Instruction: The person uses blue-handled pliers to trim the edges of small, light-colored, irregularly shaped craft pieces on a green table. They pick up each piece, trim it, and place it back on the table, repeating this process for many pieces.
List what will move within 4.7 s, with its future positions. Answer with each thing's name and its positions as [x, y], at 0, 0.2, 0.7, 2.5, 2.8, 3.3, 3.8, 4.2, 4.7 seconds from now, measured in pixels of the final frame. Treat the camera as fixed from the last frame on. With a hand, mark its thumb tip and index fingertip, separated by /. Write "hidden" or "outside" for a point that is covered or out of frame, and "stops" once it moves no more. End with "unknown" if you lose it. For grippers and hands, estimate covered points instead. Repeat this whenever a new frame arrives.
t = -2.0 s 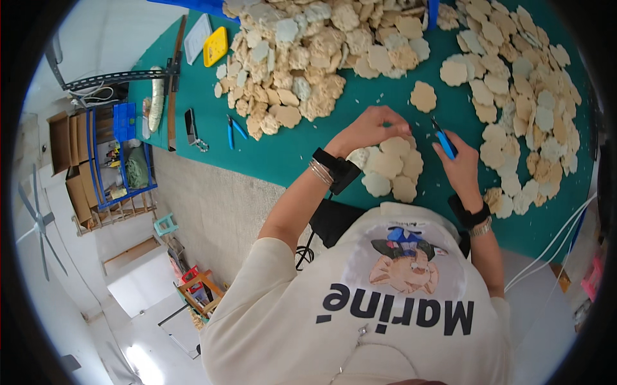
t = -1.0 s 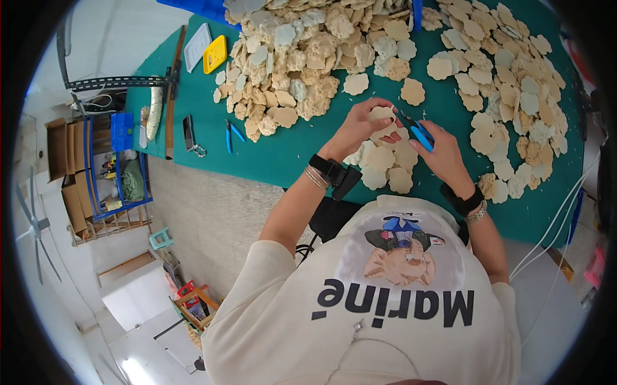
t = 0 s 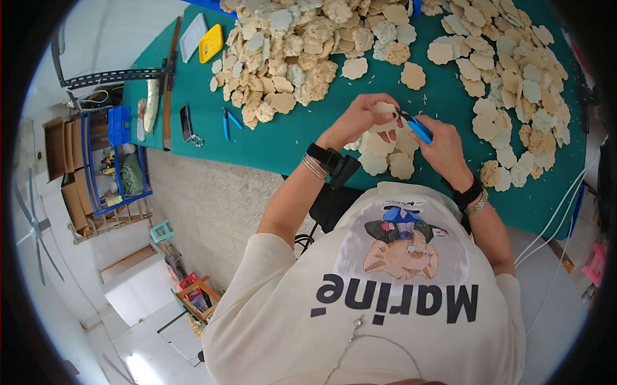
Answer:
blue-handled pliers: [417, 128] [432, 117] [443, 119] [415, 131] [425, 122] [450, 116] [434, 113] [433, 121] [435, 120]
cream flower-shaped piece: [385, 116] [392, 118] [388, 128] hidden hidden hidden hidden hidden hidden
cream flower-shaped piece: [355, 68] [355, 68] [354, 59] [381, 127] [386, 119] [389, 138] stops
tan flower-shaped piece: [396, 53] [396, 53] [396, 53] [396, 53] [396, 53] [397, 55] [399, 100] [398, 110] [399, 112]
left hand: [394, 116]/[400, 113] [400, 114]/[403, 115] [361, 78]/[360, 67] [380, 126]/[392, 112] [394, 125]/[401, 118] [391, 74]/[407, 58] [405, 96]/[412, 91] [406, 106]/[413, 102] [409, 108]/[413, 112]
right hand: [413, 133]/[416, 117] [422, 119]/[429, 107] [434, 119]/[441, 107] [413, 137]/[415, 119] [419, 125]/[423, 111] [444, 116]/[451, 105] [428, 120]/[433, 99] [431, 127]/[433, 105] [432, 122]/[434, 109]

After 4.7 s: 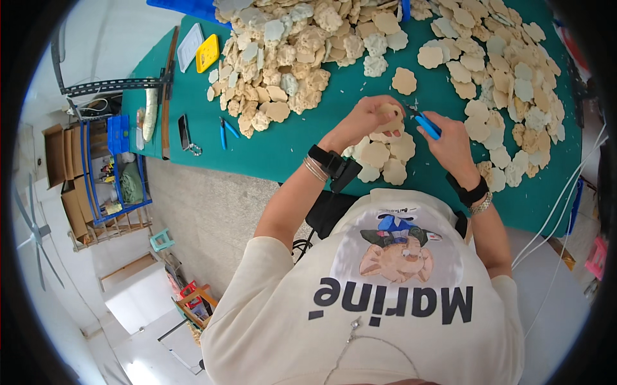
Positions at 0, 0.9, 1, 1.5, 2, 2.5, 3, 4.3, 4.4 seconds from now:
blue-handled pliers: [426, 124] [429, 116] [426, 117] [423, 125] [429, 124] [449, 116] [430, 113] [444, 120] [445, 121]
off-white flower-shaped piece: [375, 65] [389, 93] [391, 101] [390, 113] [390, 116] [398, 104] stops
off-white flower-shaped piece: [376, 44] [376, 44] [376, 44] [376, 44] [376, 44] [373, 42] [391, 92] [402, 126] [402, 126]
left hand: [400, 113]/[404, 117] [396, 95]/[401, 89] [399, 103]/[405, 97] [397, 116]/[405, 108] [398, 120]/[405, 118] [382, 61]/[378, 40] [397, 91]/[398, 81] [360, 66]/[370, 62] [357, 64]/[369, 58]
right hand: [423, 126]/[425, 113] [427, 121]/[430, 104] [424, 124]/[426, 104] [424, 131]/[422, 110] [424, 127]/[426, 113] [443, 117]/[447, 107] [427, 116]/[431, 100] [436, 122]/[442, 111] [436, 122]/[442, 111]

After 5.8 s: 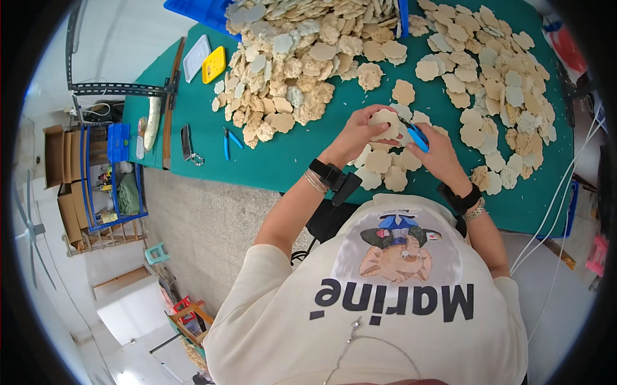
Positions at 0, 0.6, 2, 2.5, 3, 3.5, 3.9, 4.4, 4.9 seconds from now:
blue-handled pliers: [416, 137] [418, 137] [441, 130] [399, 125] [401, 121] [410, 123] [402, 124] [411, 149] [418, 151]
cream flower-shaped piece: [386, 123] [388, 124] [372, 117] [360, 144] [352, 150] [359, 147] [368, 138] [383, 137] [385, 146]
left hand: [389, 124]/[397, 113] [390, 124]/[397, 113] [368, 100]/[375, 103] [357, 142]/[351, 129] [345, 137]/[348, 133] [361, 129]/[366, 134] [373, 134]/[371, 128] [391, 136]/[398, 122] [391, 140]/[397, 132]
right hand: [409, 145]/[414, 127] [414, 143]/[416, 127] [435, 133]/[438, 121] [393, 135]/[394, 118] [389, 139]/[395, 110] [400, 135]/[406, 115] [398, 134]/[391, 115] [411, 157]/[419, 143] [411, 159]/[416, 141]

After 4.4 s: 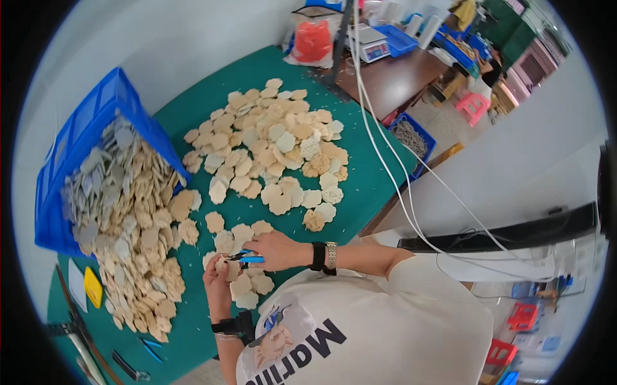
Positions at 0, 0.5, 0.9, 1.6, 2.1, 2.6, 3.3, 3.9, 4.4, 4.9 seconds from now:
blue-handled pliers: [248, 258] [254, 254] [251, 262] [255, 262] [254, 262] [260, 231] [253, 242] [263, 232] [255, 240] [240, 261]
cream flower-shaped piece: [227, 268] [233, 272] [233, 279] [235, 280] [235, 277] [231, 271] stops
beige flower-shaped piece: [188, 232] [188, 232] [188, 232] [188, 232] [188, 232] [190, 229] [199, 229] [205, 230] [210, 276] [220, 287]
left hand: [229, 263]/[226, 249] [231, 265]/[231, 256] [233, 274]/[232, 265] [235, 275]/[234, 266] [235, 273]/[236, 265] [205, 236]/[189, 235] [203, 254]/[201, 254] [209, 240]/[206, 228] [210, 282]/[203, 275] [215, 283]/[214, 275]
right hand: [253, 263]/[250, 248] [255, 264]/[247, 249] [254, 270]/[244, 256] [258, 263]/[247, 256] [256, 265]/[250, 258] [257, 238]/[254, 227] [250, 247]/[246, 237] [260, 238]/[258, 226] [253, 248]/[248, 237] [243, 272]/[233, 257]

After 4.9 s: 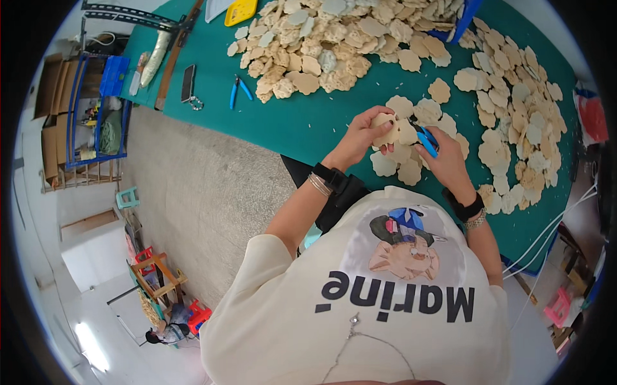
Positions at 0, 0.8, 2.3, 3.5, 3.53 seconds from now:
blue-handled pliers: [426, 140] [421, 144] [471, 141] [446, 120] [446, 120]
tan flower-shaped piece: [409, 61] [409, 61] hidden [421, 100] [421, 100]
left hand: [391, 123]/[396, 117] [396, 133]/[403, 123] [430, 54]/[441, 49] [431, 106]/[435, 103] [431, 106]/[434, 103]
right hand: [417, 147]/[425, 130] [416, 153]/[423, 135] [463, 138]/[470, 134] [442, 127]/[450, 111] [442, 128]/[450, 111]

